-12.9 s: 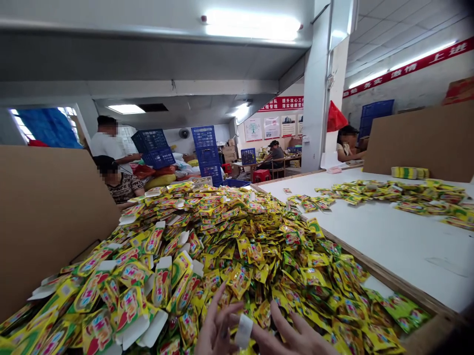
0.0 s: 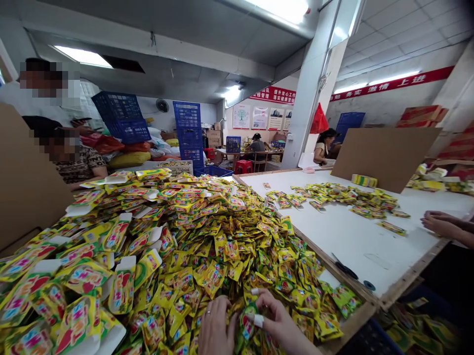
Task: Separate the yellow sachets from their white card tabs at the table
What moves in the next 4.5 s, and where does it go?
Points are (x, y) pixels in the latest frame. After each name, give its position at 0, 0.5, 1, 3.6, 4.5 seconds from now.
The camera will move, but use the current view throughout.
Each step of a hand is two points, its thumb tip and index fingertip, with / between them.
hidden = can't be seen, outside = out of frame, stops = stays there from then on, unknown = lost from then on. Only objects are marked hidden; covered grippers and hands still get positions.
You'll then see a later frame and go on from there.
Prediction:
green and red sachet: (248, 322) (225, 316) hidden hidden hidden
left hand: (231, 311)/(233, 309) (223, 321)/(221, 314) (134, 283)/(122, 275) (226, 313)/(236, 278) (232, 261)/(240, 245)
right hand: (250, 316)/(259, 314) (233, 313)/(236, 300) (259, 313)/(243, 303) (308, 251)/(303, 246) (268, 274)/(262, 258)

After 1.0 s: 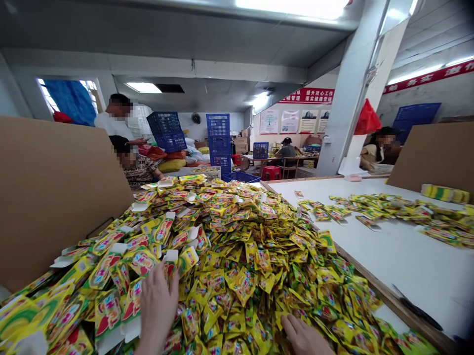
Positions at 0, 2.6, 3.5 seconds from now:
left hand: (179, 274)/(169, 265) (260, 325)/(270, 290) (265, 271)/(273, 256)
right hand: (295, 337)/(277, 320) (361, 276)/(353, 270) (306, 295)/(298, 275)

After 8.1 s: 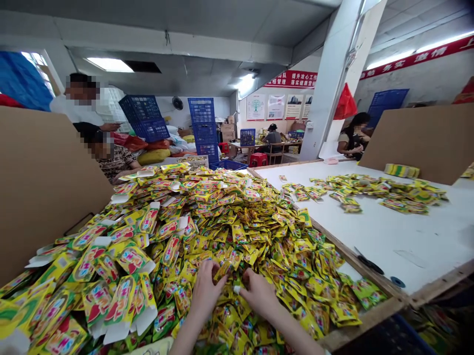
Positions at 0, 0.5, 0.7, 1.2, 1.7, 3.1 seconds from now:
handful of yellow and green sachets: (221, 270) (208, 278) (206, 287) (208, 290) (230, 289) (234, 317)
left hand: (224, 272)/(219, 272) (211, 281)/(209, 282) (206, 280)/(204, 283) (205, 285)/(201, 289) (216, 285)/(225, 280) (203, 306)/(210, 298)
right hand: (239, 286)/(244, 282) (243, 277)/(247, 278) (239, 282)/(240, 283) (239, 280)/(238, 280) (237, 287)/(239, 300) (238, 309)/(236, 306)

